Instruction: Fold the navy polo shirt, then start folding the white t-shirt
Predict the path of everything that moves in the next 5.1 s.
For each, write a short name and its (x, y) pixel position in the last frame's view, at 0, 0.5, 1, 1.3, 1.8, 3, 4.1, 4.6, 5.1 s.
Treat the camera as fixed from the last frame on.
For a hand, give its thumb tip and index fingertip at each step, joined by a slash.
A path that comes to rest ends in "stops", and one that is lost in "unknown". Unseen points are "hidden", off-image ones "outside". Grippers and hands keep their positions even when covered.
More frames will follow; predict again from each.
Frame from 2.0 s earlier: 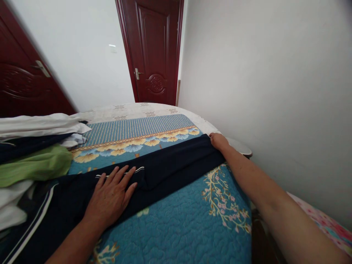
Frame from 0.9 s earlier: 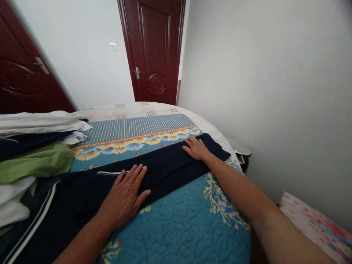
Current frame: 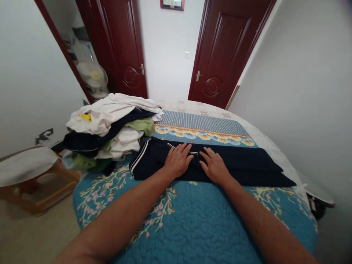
navy polo shirt with white trim: (200, 163) (200, 162) (196, 162) (195, 162) (192, 159) stops
left hand: (192, 157)/(191, 146) (175, 149)/(167, 141) (172, 148)/(160, 139) (178, 149)/(179, 140) (182, 153)/(179, 142) stops
right hand: (203, 160)/(201, 151) (226, 155)/(231, 150) (241, 155)/(246, 152) (245, 153)/(246, 149) (235, 152)/(236, 146) (271, 156)/(273, 159) (254, 156)/(256, 156) (263, 156)/(263, 160) (272, 160)/(269, 163)

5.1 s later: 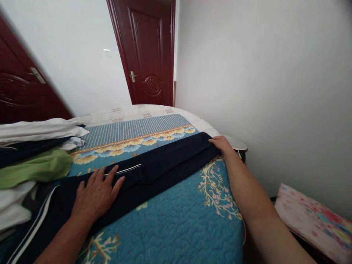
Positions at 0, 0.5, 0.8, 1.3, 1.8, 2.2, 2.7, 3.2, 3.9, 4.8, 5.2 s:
navy polo shirt with white trim: (137, 178) (139, 179) (141, 178) (133, 185) (132, 185) (130, 186) (130, 185) stops
right hand: (209, 141)/(209, 144) (210, 140)/(212, 144) (209, 138)/(211, 139) (168, 154)/(171, 152) (163, 164)/(166, 161) (160, 164)/(164, 163) (163, 173)/(163, 172) (157, 172)/(163, 167) (159, 166)/(164, 165) (169, 149)/(175, 142) (179, 165)/(183, 153)

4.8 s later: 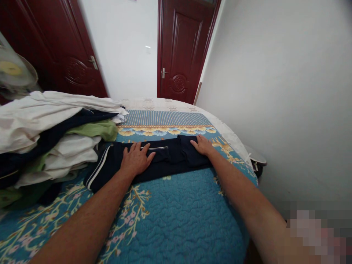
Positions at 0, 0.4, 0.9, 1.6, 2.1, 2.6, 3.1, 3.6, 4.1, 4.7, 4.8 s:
navy polo shirt with white trim: (158, 159) (158, 158) (156, 160) (158, 160) (158, 160) (150, 162) (148, 162) (138, 156) (147, 157) (149, 160) (150, 160)
left hand: (154, 153)/(149, 144) (154, 153)/(149, 144) (147, 162)/(143, 150) (145, 161)/(141, 150) (145, 162)/(141, 151) (144, 161)/(141, 151) (144, 157)/(142, 152) (151, 165)/(153, 154) (147, 157)/(150, 151) (156, 159)/(153, 148) (155, 158)/(153, 148)
right hand: (191, 141)/(196, 137) (199, 156)/(203, 147) (188, 150)/(189, 141) (205, 146)/(208, 147) (203, 146)/(202, 146) (168, 140)/(170, 135) (161, 148)/(156, 149) (166, 150)/(165, 145) (159, 156)/(160, 146) (165, 141)/(170, 140) (166, 139)/(171, 139)

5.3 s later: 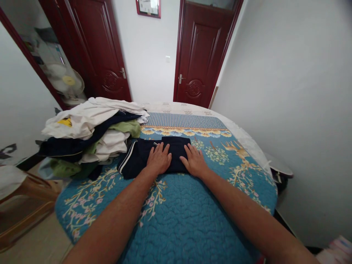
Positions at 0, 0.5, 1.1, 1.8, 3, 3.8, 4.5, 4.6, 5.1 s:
navy polo shirt with white trim: (165, 155) (163, 156) (163, 157) (162, 156) (165, 157) (195, 154) (177, 158) (170, 161) (171, 157)
left hand: (171, 154)/(169, 145) (178, 146)/(172, 139) (177, 147)/(173, 139) (171, 166)/(169, 153) (165, 164)/(162, 152) (151, 155)/(151, 149) (159, 156)/(161, 153) (154, 150)/(159, 153) (158, 156)/(155, 149)

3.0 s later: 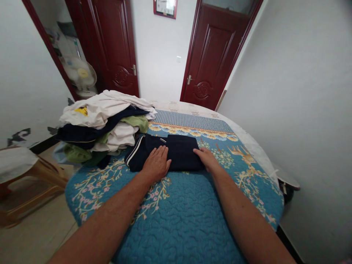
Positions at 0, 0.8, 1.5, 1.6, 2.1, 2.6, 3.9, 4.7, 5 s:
navy polo shirt with white trim: (171, 153) (200, 154) (183, 155) (176, 158) (177, 154) (175, 153) (177, 154) (176, 156) (175, 156)
left hand: (170, 160)/(168, 149) (158, 151)/(158, 144) (166, 151)/(167, 149) (162, 146)/(165, 149) (164, 151)/(161, 145) (163, 153)/(164, 145) (175, 149)/(173, 140) (173, 149)/(171, 139) (176, 143)/(175, 136)
right hand: (194, 150)/(194, 153) (225, 147)/(225, 149) (187, 135)/(188, 132) (171, 140)/(174, 137) (189, 145)/(184, 142) (184, 153)/(186, 143) (182, 155)/(185, 144) (177, 144)/(182, 138) (177, 145)/(183, 138)

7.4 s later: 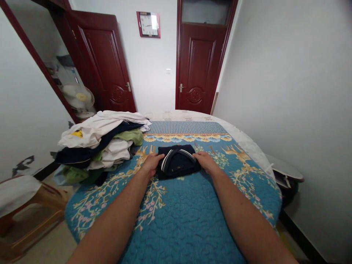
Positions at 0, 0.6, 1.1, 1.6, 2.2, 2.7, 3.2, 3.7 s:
left hand: (168, 152)/(167, 154) (164, 158)/(161, 164) (163, 158)/(161, 158) (163, 158)/(159, 159) (164, 154)/(160, 160) (168, 157)/(169, 150) (161, 156)/(161, 148) (163, 157)/(163, 152)
right hand: (192, 154)/(193, 159) (196, 150)/(197, 156) (191, 154)/(193, 155) (192, 161)/(194, 158) (191, 156)/(195, 161) (184, 156)/(184, 148) (190, 154)/(196, 150) (190, 152)/(191, 152)

